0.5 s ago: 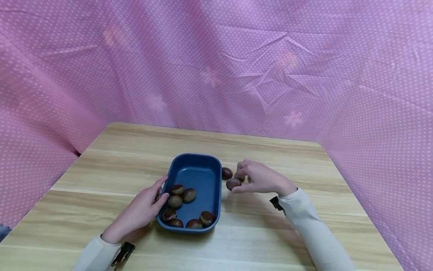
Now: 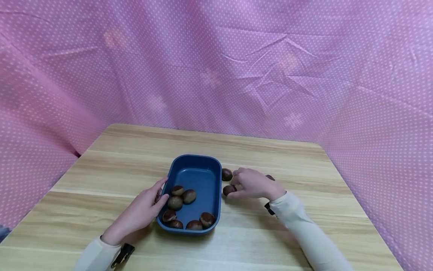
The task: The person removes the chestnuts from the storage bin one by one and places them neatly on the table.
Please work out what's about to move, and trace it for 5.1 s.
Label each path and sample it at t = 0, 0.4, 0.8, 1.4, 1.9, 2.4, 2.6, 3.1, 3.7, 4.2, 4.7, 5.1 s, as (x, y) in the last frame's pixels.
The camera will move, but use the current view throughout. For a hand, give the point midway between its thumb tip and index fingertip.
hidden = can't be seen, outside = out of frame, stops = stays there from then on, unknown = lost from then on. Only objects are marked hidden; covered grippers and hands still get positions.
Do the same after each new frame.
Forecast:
brown chestnut: (189, 196) (189, 196) (189, 196) (189, 196) (189, 196) (189, 196) (189, 196) (189, 196) (188, 197) (189, 196) (200, 184) (219, 181)
right hand: (231, 194) (228, 193) (228, 191) (222, 174) (203, 173) (194, 182) (191, 184) (188, 189) (184, 197) (185, 194) (197, 184) (215, 183)

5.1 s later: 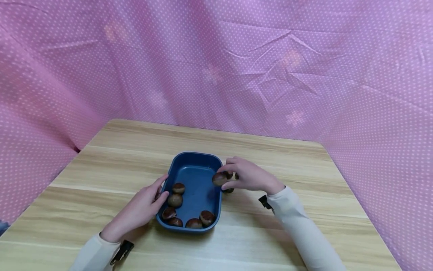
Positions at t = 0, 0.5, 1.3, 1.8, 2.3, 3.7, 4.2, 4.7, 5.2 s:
brown chestnut: (220, 179) (246, 182) (242, 188) stops
brown chestnut: (179, 188) (179, 188) (179, 188) (179, 188) (179, 188) (179, 188) (180, 190) (182, 188) (191, 181)
right hand: (217, 182) (243, 184) (242, 193) (240, 191) (240, 186) (179, 184) (176, 190) (178, 187) (188, 181)

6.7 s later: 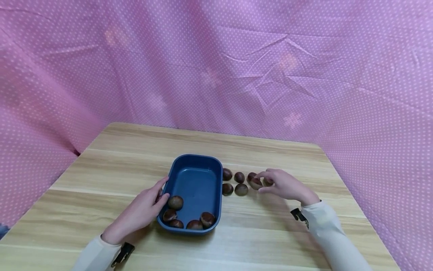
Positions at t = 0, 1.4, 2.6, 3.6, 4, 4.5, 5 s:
right hand: (252, 185) (253, 192) (208, 191) (202, 213) (200, 219) (199, 220) (203, 219)

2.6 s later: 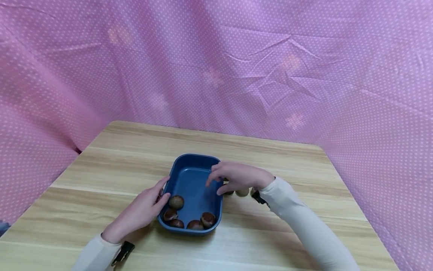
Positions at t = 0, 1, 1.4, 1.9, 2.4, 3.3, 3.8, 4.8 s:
brown chestnut: (208, 219) (209, 222) (207, 224) (205, 222) (204, 219) (204, 196) (248, 186) (273, 190)
right hand: (209, 191) (203, 213) (201, 219) (200, 219) (205, 219) (202, 198) (244, 189) (268, 194)

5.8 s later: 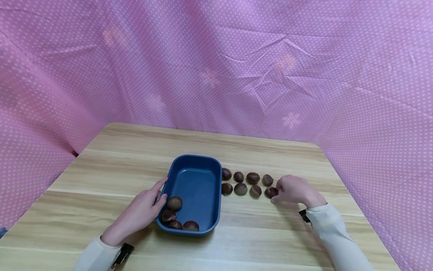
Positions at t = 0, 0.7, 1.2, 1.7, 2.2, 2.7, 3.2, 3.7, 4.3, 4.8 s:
brown chestnut: (191, 226) (191, 226) (191, 226) (191, 226) (192, 228) (192, 226) (194, 213) (207, 197) (232, 196) (232, 202)
right hand: (273, 199) (249, 184) (209, 196) (196, 223) (191, 230) (191, 228) (191, 214) (204, 201) (228, 199) (227, 204)

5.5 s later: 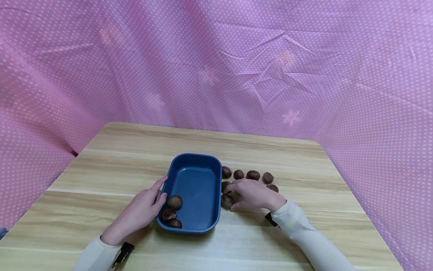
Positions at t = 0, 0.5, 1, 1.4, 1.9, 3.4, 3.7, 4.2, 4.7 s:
brown chestnut: (175, 202) (175, 202) (175, 202) (175, 202) (175, 202) (181, 196) (193, 191) (224, 185) (239, 190)
right hand: (226, 205) (223, 201) (213, 187) (188, 187) (173, 193) (179, 196) (190, 193) (221, 188) (237, 192)

